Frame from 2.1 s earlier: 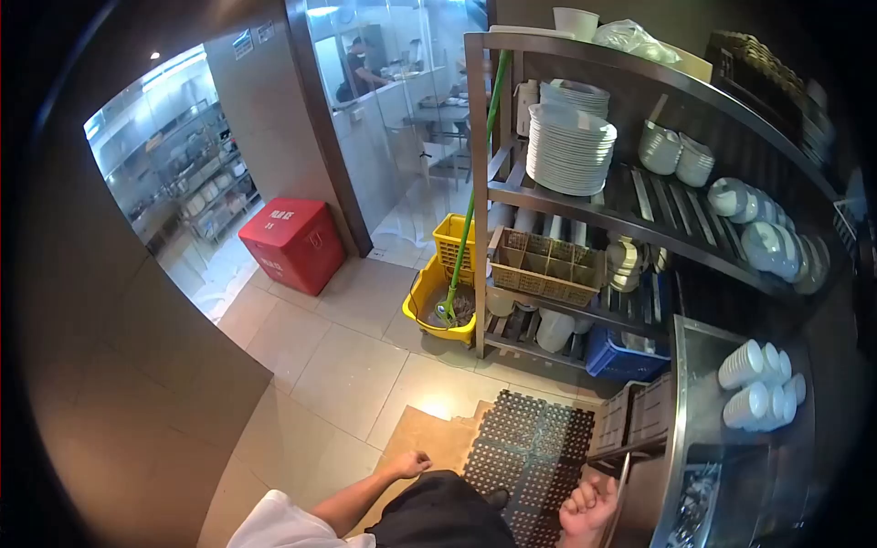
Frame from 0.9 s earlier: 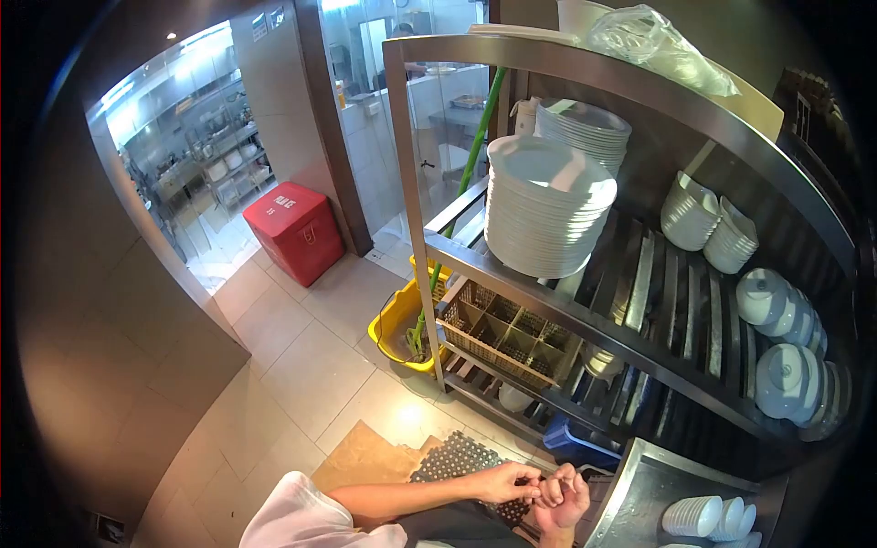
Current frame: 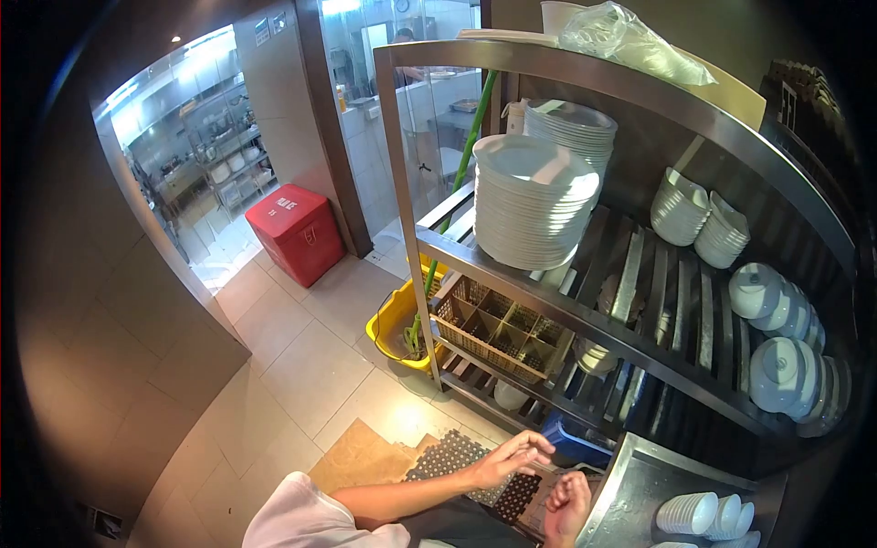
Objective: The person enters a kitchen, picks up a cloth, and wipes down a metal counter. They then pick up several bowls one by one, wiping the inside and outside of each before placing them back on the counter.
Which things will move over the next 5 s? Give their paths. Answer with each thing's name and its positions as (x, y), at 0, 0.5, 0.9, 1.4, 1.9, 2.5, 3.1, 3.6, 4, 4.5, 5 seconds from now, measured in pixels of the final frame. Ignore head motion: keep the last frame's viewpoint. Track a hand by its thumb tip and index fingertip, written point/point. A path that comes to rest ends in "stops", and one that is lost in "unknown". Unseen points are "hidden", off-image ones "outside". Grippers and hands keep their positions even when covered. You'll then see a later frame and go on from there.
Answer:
right hand: (578, 477)/(566, 478) (514, 496)/(516, 489) (529, 475)/(525, 468) (540, 462)/(541, 459) (544, 463)/(546, 458) (515, 495)/(516, 508) (318, 525)/(324, 536) (227, 436)/(232, 445) (190, 301)/(194, 307) (201, 234)/(204, 238) (223, 198)/(225, 199)

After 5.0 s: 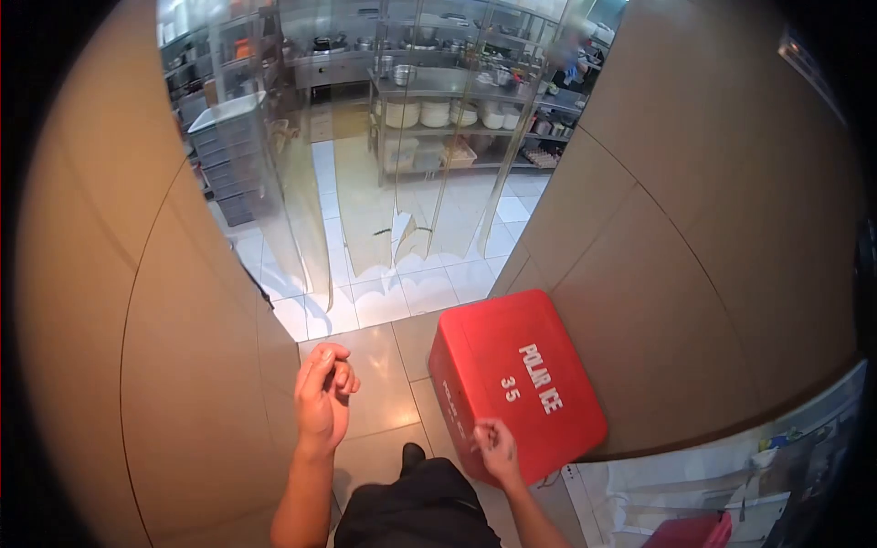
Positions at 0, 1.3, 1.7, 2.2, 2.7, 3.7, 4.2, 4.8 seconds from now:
blue cloth: hidden hidden outside (387, 72) (351, 86) (322, 150) (276, 125) (223, 122)
clear plastic strip curtain: (384, 158) (458, 99) (440, 88) (417, 75) (417, 75) (435, 148) (420, 161) (301, 129)
left hand: (324, 350)/(342, 355) (295, 13)/(281, 6) outside (389, 86)/(393, 91) (382, 85)/(391, 84) (381, 99)/(404, 91) (395, 78)/(399, 89) (237, 106)/(229, 115)
right hand: (475, 429)/(476, 424) (455, 54)/(467, 56) (424, 5)/(436, 7) (396, 89)/(395, 90) (353, 102)/(354, 104) (310, 159)/(308, 180) (280, 139)/(279, 155) (208, 111)/(201, 129)

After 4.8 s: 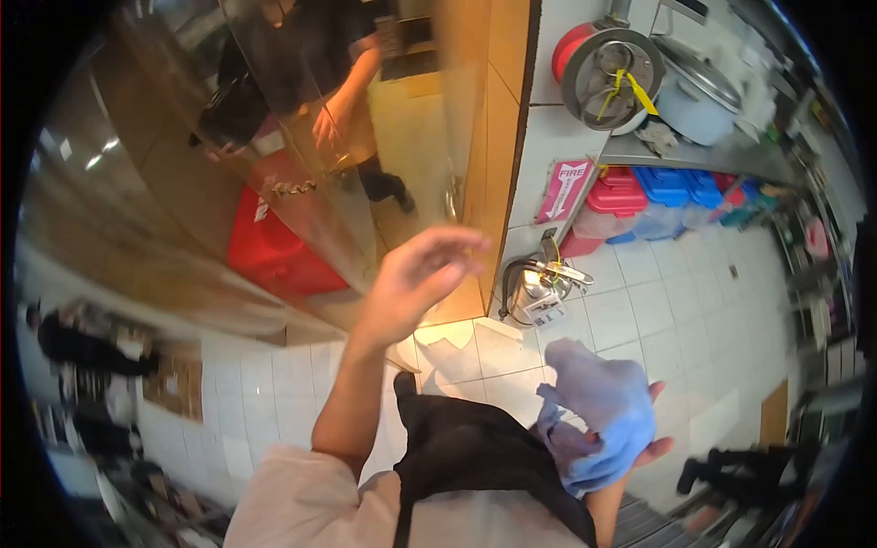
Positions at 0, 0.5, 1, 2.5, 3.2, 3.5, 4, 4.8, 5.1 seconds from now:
blue cloth: (598, 414) (662, 425) (637, 352) (395, 196) (367, 104) (310, 37) (323, 32) outside outside
clear plastic strip curtain: (288, 178) (248, 192) (266, 196) (199, 242) (201, 164) (237, 88) hidden hidden hidden
left hand: (462, 267)/(477, 232) (599, 192)/(544, 127) (500, 124)/(424, 97) (157, 130)/(145, 140) (127, 148)/(104, 156) (194, 96)/(192, 106) (317, 45)/(321, 55) outside outside
right hand: (677, 440)/(655, 362) (703, 398)/(663, 359) (683, 341)/(627, 304) (424, 186)/(406, 188) (392, 69)/(383, 75) (325, 47)/(314, 56) (335, 39)/(333, 41) outside outside

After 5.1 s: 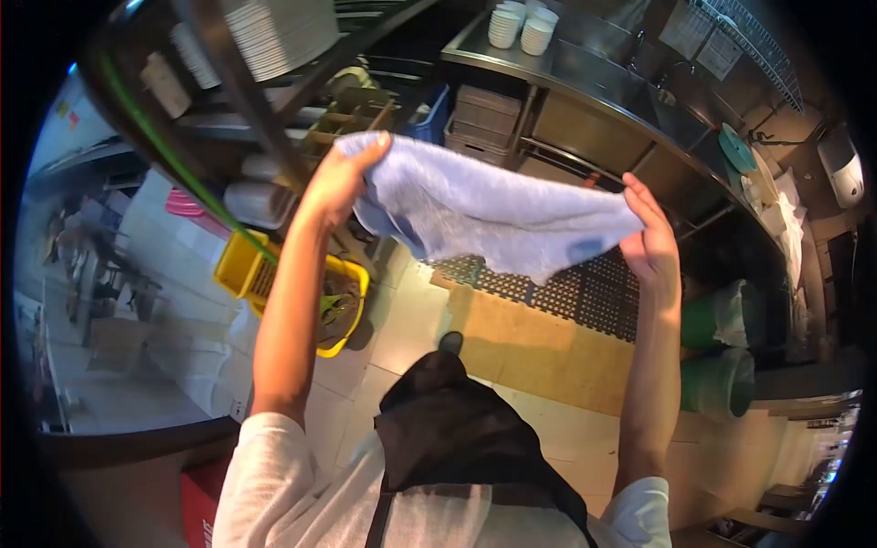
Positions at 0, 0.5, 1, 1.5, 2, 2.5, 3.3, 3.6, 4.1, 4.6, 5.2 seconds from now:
blue cloth: (486, 212) (544, 81) (552, 47) (521, 29) (496, 27) (518, 125) (558, 17) (539, 70) (541, 55) (531, 32) (574, 35)
left hand: (387, 135)/(398, 147) (493, 28)/(488, 33) (498, 6)/(492, 9) (457, 2)/(447, 3) (487, 45)/(468, 53) (483, 147)/(479, 154) outside (507, 40)/(505, 46) (540, 28)/(511, 12) (528, 42)/(514, 37) (534, 18)/(523, 17)
right hand: (635, 191)/(622, 180) (623, 91)/(622, 84) (585, 29)/(580, 23) (572, 14)/(568, 7) (531, 22)/(511, 29) (524, 90)/(519, 91) outside (531, 60)/(518, 67) (552, 57)/(544, 61) (548, 26)/(528, 23) (576, 33)/(562, 37)

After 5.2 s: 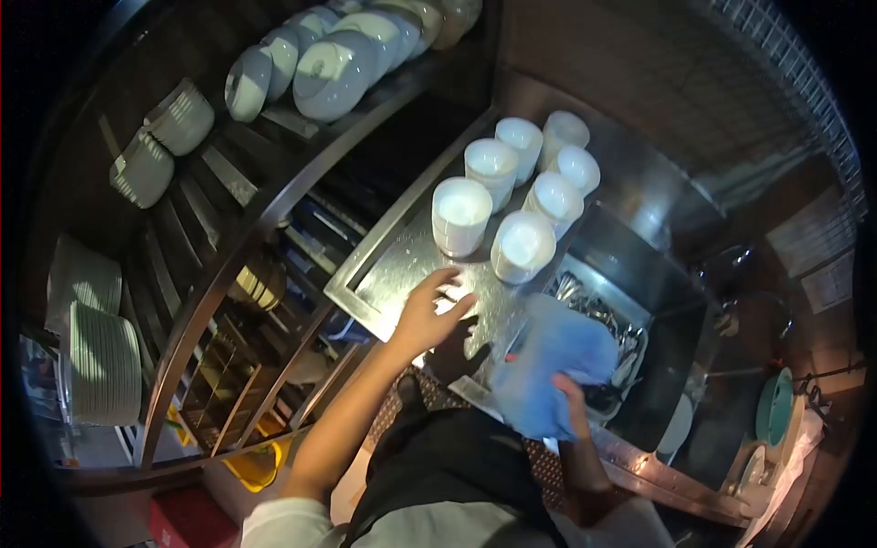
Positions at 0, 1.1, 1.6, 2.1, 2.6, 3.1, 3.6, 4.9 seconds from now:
blue cloth: (551, 366) (600, 352) (522, 356) (255, 443) (149, 193) (170, 268) (133, 251) (335, 506)
small white bowl: (556, 196) (558, 198) (467, 365) (280, 475) (251, 519) (252, 516) (202, 507) (309, 502)
left hand: (471, 300)/(456, 272) (530, 210)/(528, 197) (483, 384)/(453, 341) (258, 487)/(275, 451) (250, 542)/(243, 502) (254, 541)/(247, 506) (199, 523)/(202, 490) (287, 512)/(298, 464)
right hand: (553, 373)/(525, 355) (599, 358)/(581, 350) (521, 345)/(488, 342) (224, 410)/(210, 375) (158, 191)/(143, 173) (185, 257)/(162, 262) (142, 243)/(129, 237) (356, 496)/(324, 499)

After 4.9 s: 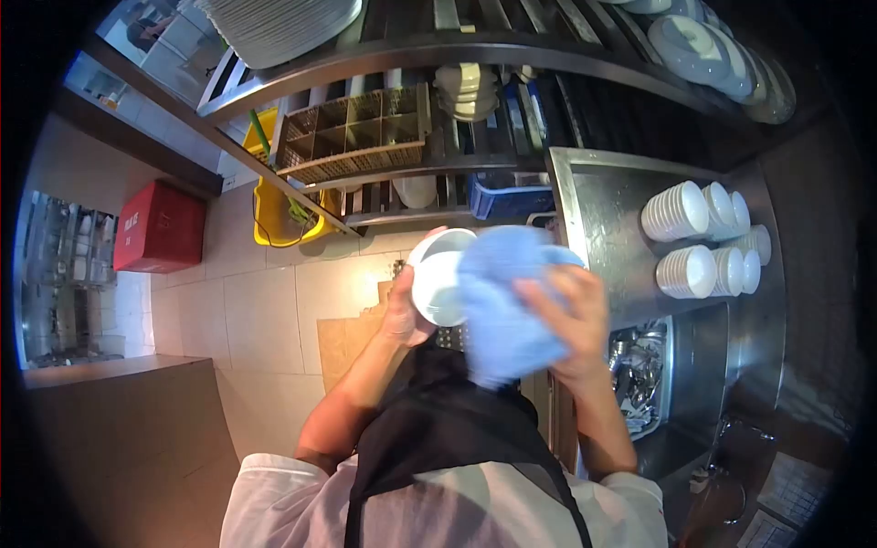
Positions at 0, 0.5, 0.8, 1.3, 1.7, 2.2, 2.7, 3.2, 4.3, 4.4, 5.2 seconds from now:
blue cloth: (510, 301) (516, 356) (513, 276) (455, 182) (529, 195) (490, 194) (496, 153) (368, 94) (495, 179) (497, 204) (618, 312)
small white bowl: (445, 277) (498, 311) (460, 235) (422, 143) (461, 151) (472, 160) (436, 110) (335, 85) (433, 109) (434, 80) outside
left hand: (403, 266)/(445, 237) (514, 346)/(500, 262) (467, 279)/(468, 192) (436, 131)/(442, 111) (467, 170)/(443, 123) (445, 147)/(477, 119) (460, 166)/(423, 54) (313, 112)/(335, 61) (469, 145)/(423, 49) (464, 115)/(423, 24) outside
right hand: (544, 310)/(520, 284) (493, 336)/(495, 283) (479, 247)/(483, 222) (444, 179)/(438, 165) (508, 209)/(494, 198) (458, 160)/(423, 163) (528, 145)/(470, 128) (362, 148)/(354, 84) (475, 109)/(455, 120) (484, 113)/(464, 124) (582, 349)/(594, 333)

